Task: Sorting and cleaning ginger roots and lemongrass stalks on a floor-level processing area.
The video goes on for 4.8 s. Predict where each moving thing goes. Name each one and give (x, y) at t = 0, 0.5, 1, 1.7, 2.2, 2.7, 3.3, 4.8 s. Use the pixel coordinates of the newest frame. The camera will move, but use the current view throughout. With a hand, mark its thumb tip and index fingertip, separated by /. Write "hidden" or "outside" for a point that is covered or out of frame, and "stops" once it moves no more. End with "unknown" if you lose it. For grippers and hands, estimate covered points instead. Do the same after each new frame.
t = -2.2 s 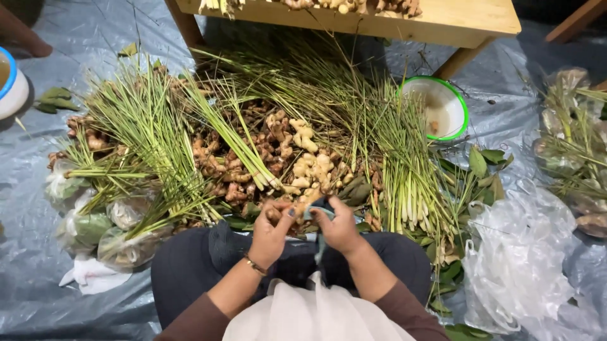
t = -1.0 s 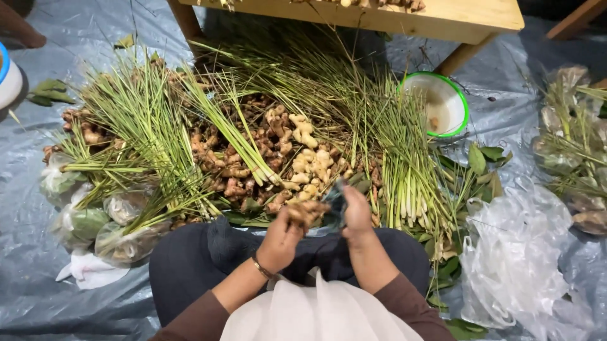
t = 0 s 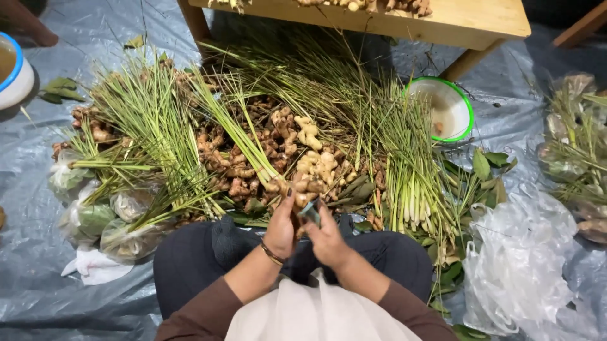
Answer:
blue-green cleaning cloth: (310, 213) (307, 255) (300, 216) (346, 190) (332, 203) (339, 194) (295, 229) (300, 217)
reddish-brown branched ginger root: (296, 192) (274, 193) (285, 208) (301, 222) (312, 219) (298, 199) (275, 192) (274, 201)
left hand: (288, 190)/(301, 183) (268, 184)/(287, 204) (316, 217)/(316, 217) (305, 233)/(304, 226) (313, 240)/(310, 236) (303, 217)/(306, 226) (279, 206)/(283, 215) (272, 208)/(279, 217)
right hand: (302, 218)/(303, 193) (315, 231)/(308, 243) (314, 221)/(301, 201) (350, 187)/(342, 181) (334, 203)/(328, 204) (335, 191)/(332, 196) (300, 233)/(299, 221) (292, 228)/(288, 221)

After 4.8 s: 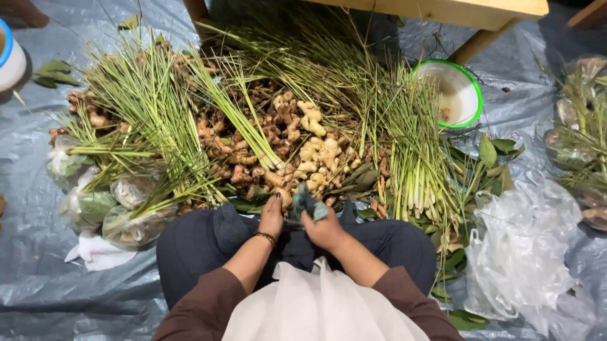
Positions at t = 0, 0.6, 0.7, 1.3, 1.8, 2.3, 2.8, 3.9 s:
blue-green cleaning cloth: (307, 204) (320, 198) (318, 198) (314, 201) (348, 195) (317, 199) (312, 203) (309, 208)
reddish-brown branched ginger root: (280, 188) (293, 186) (295, 184) (300, 218) (275, 145) (267, 118) (272, 107) (269, 109)
left hand: (278, 195)/(285, 204) (296, 204)/(300, 212) (300, 205)/(303, 209) (304, 221)/(307, 216) (283, 165)/(285, 172) (275, 133)/(274, 140) (292, 120)/(281, 103) (299, 141)/(297, 128)
right hand: (300, 215)/(295, 208) (314, 200)/(305, 196) (313, 202)/(305, 198) (309, 206)/(311, 204) (328, 190)/(329, 189) (313, 204)/(317, 207) (312, 204)/(311, 206) (310, 215)/(311, 207)

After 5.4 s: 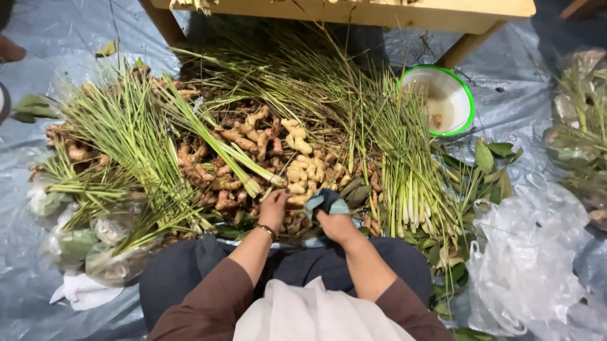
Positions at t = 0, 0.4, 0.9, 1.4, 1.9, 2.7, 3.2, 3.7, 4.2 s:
blue-green cleaning cloth: (325, 203) (321, 205) (318, 199) (276, 235) (275, 241) (308, 211) (302, 216) (293, 232) (288, 228)
pale yellow knobby ginger root: (299, 198) (295, 196) (280, 213) (267, 214) (273, 212) (280, 225) (291, 235) (283, 217) (275, 229)
left hand: (287, 191)/(289, 190) (296, 204)/(292, 192) (281, 211)/(282, 203) (259, 201)/(281, 213) (258, 203)/(270, 214) (272, 210)/(285, 215) (287, 228)/(291, 234) (279, 214)/(283, 214) (269, 215)/(276, 217)
right hand: (311, 204)/(309, 208) (307, 193)/(306, 191) (317, 191)/(311, 190) (284, 244)/(271, 220) (275, 246)/(267, 230) (309, 213)/(301, 199) (300, 217)/(300, 221) (297, 229)/(291, 218) (286, 234)/(276, 212)

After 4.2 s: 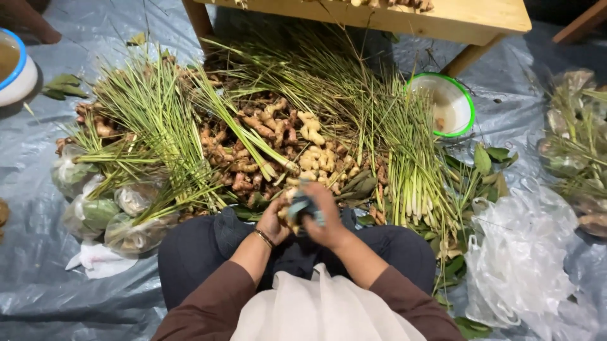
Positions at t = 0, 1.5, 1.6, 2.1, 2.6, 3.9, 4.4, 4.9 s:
blue-green cleaning cloth: (303, 207) (317, 192) (317, 189) (282, 212) (314, 205) (296, 192) (287, 198) (283, 237)
pale yellow knobby ginger root: (289, 210) (303, 226) (299, 216) (282, 198) (278, 203) (296, 225) (287, 222) (281, 201)
left hand: (283, 198)/(289, 201) (298, 219)/(308, 207) (292, 209)/(305, 196) (275, 199)/(279, 198) (266, 194)/(275, 190) (289, 203)/(295, 205) (280, 200)/(287, 198) (267, 192)/(278, 190)
right hand: (300, 213)/(293, 190) (311, 193)/(307, 190) (311, 190)/(312, 187) (295, 223)/(279, 199) (304, 215)/(303, 212) (297, 197)/(297, 190) (293, 208)/(289, 188) (297, 245)/(284, 228)

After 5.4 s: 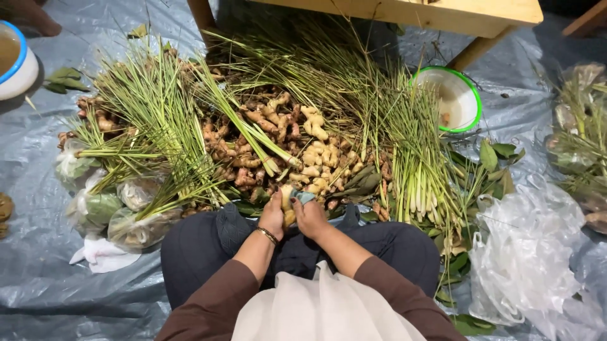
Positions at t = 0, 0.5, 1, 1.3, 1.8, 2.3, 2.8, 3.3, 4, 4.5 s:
blue-green cleaning cloth: (303, 198) (305, 201) (347, 180) (299, 191) (334, 179) (331, 184) (334, 180) (328, 182) (284, 212) (284, 195)
pale yellow knobby ginger root: (287, 204) (291, 206) (299, 194) (287, 189) (305, 193) (306, 195) (304, 191) (306, 201) (292, 184) (294, 188)
left hand: (277, 188)/(287, 194) (285, 187)/(290, 191) (296, 191)/(290, 185) (288, 188)/(284, 189) (296, 196)/(287, 191) (297, 197)/(295, 195) (289, 186)/(294, 199) (298, 200)/(301, 210) (278, 182)/(294, 188) (279, 185)/(294, 197)
right hand: (290, 191)/(299, 215) (295, 198)/(296, 204) (338, 168)/(340, 173) (302, 197)/(300, 180) (332, 174)/(330, 178) (316, 180)/(327, 193) (342, 165)/(333, 170) (324, 173)/(322, 184) (285, 220)/(289, 200) (288, 205)/(283, 187)

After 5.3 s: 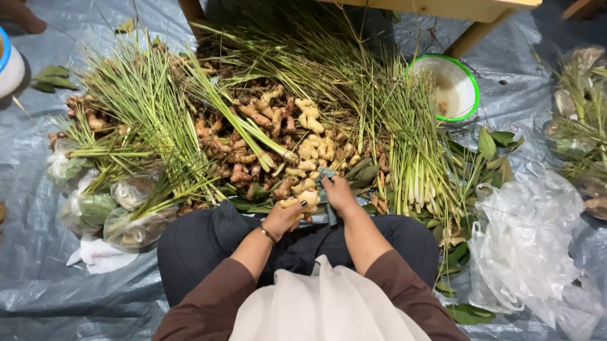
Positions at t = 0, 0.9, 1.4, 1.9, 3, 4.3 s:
blue-green cleaning cloth: (325, 182) (313, 193) (293, 181) (319, 186) (312, 179) (311, 186)
pale yellow knobby ginger root: (301, 202) (291, 190) (300, 208) (301, 194) (305, 210) (299, 201)
left hand: (306, 200)/(303, 210) (284, 191)/(286, 190) (310, 222)/(307, 211) (307, 211)/(300, 196) (311, 224)/(308, 208) (291, 196)/(295, 196)
right hand: (320, 177)/(321, 188) (305, 193)/(314, 201) (304, 192)/(305, 172) (328, 174)/(323, 176) (306, 188)/(316, 194) (304, 184)/(308, 195)

